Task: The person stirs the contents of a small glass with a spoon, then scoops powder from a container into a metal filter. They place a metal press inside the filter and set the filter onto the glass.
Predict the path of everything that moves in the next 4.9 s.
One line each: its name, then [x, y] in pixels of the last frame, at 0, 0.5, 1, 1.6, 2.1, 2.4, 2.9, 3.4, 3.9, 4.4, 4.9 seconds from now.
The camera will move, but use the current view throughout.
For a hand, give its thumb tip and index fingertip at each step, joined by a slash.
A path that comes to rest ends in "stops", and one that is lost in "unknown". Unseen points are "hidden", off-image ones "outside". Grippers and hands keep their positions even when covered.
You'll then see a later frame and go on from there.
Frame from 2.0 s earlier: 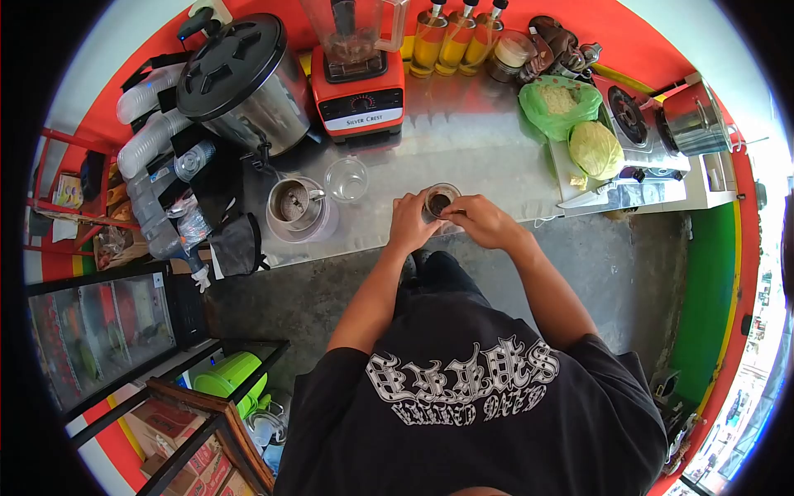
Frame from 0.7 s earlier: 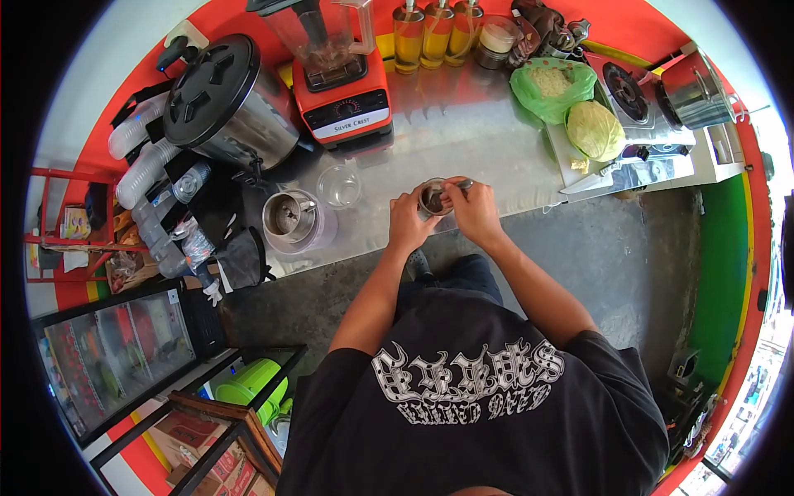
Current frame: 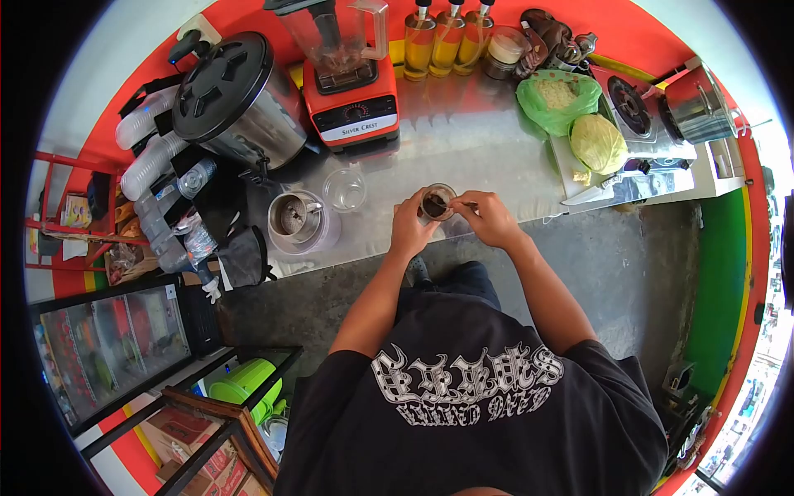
metal spoon: [459, 205] [440, 200] [456, 196] [457, 191] [450, 201] [456, 201] [462, 198] [451, 214] [454, 204] [459, 197] [454, 212]
right hand: [454, 205]/[449, 202] [441, 198]/[438, 199] [452, 193]/[451, 191] [468, 178]/[455, 184] [449, 206]/[448, 204] [452, 202]/[449, 198] [467, 187]/[458, 190] [452, 215]/[446, 211] [452, 207]/[447, 207] [464, 188]/[451, 192] [453, 213]/[450, 209]

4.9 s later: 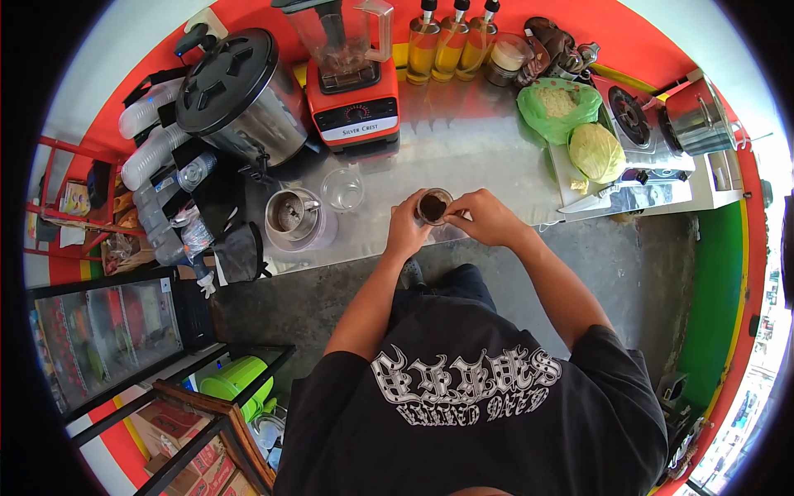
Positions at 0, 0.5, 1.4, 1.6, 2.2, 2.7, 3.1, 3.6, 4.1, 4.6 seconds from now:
metal spoon: [450, 216] [453, 211] [455, 205] [456, 206] [459, 203] [432, 216] [429, 220] [436, 222] [441, 207] [449, 207]
right hand: [449, 216]/[446, 212] [455, 212]/[447, 206] [456, 202]/[454, 200] [457, 201]/[454, 201] [459, 198]/[455, 201] [442, 221]/[434, 214] [447, 228]/[439, 225] [453, 232]/[441, 224] [449, 204]/[446, 199] [450, 200]/[449, 198]

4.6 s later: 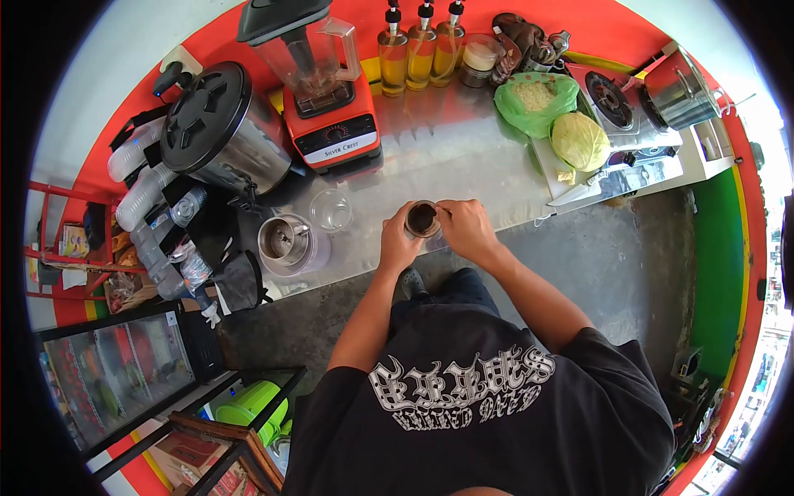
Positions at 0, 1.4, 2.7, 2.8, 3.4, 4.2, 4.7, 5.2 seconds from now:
metal spoon: [435, 216] [425, 233] [439, 216] [433, 221] [429, 215] [425, 219] [444, 210] [423, 224]
right hand: [436, 209]/[435, 207] [431, 233]/[422, 225] [448, 210]/[440, 212] [439, 217]/[436, 214] [441, 213]/[437, 208] [436, 223]/[428, 216] [450, 208]/[436, 206] [429, 225]/[419, 217]

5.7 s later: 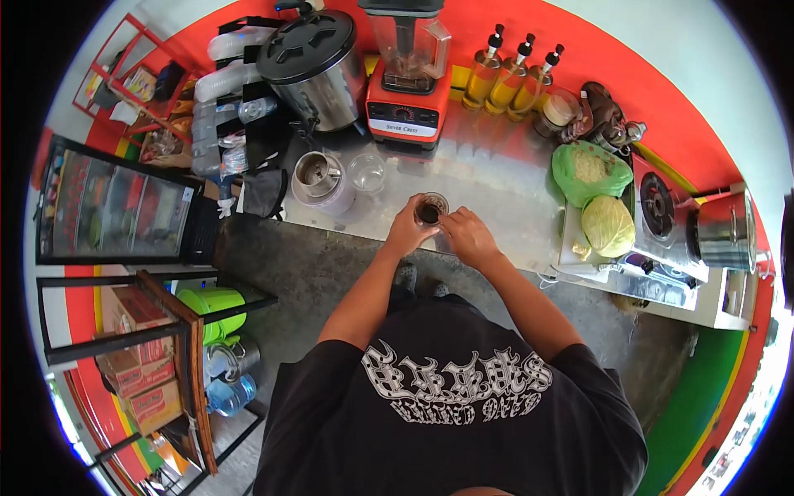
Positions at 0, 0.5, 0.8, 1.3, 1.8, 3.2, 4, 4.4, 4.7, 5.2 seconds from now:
metal spoon: [442, 219] [444, 214] [442, 215] [437, 217] [443, 208] [436, 209] [441, 199] [441, 198] [441, 202] [439, 195]
left hand: [438, 224]/[426, 191] [437, 223]/[421, 185] [431, 226]/[417, 188] [426, 228]/[422, 187] [417, 229]/[434, 188] [421, 223]/[436, 180] [426, 219]/[435, 179] stops
right hand: [443, 227]/[439, 217] [444, 213]/[442, 209] [444, 214]/[441, 211] [440, 216]/[438, 210] [440, 209]/[440, 205] [438, 208]/[436, 205] [445, 199]/[445, 200] [447, 197]/[445, 199] [445, 203]/[445, 206] [442, 198]/[440, 194]

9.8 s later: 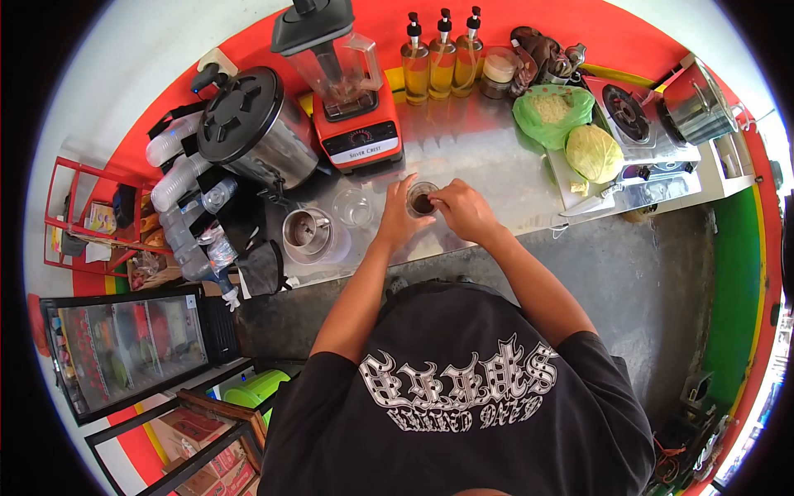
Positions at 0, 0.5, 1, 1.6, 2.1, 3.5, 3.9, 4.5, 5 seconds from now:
metal spoon: [433, 198] [437, 194] [431, 197] [437, 193] [439, 190] [435, 201] [438, 197] [448, 203] [440, 198]
right hand: [438, 201]/[432, 194] [441, 198]/[434, 192] [437, 202]/[431, 198] [440, 194]/[436, 193] [441, 193]/[437, 187] [438, 200]/[433, 196] [445, 201]/[434, 193] [455, 191]/[449, 197] [447, 200]/[441, 194]

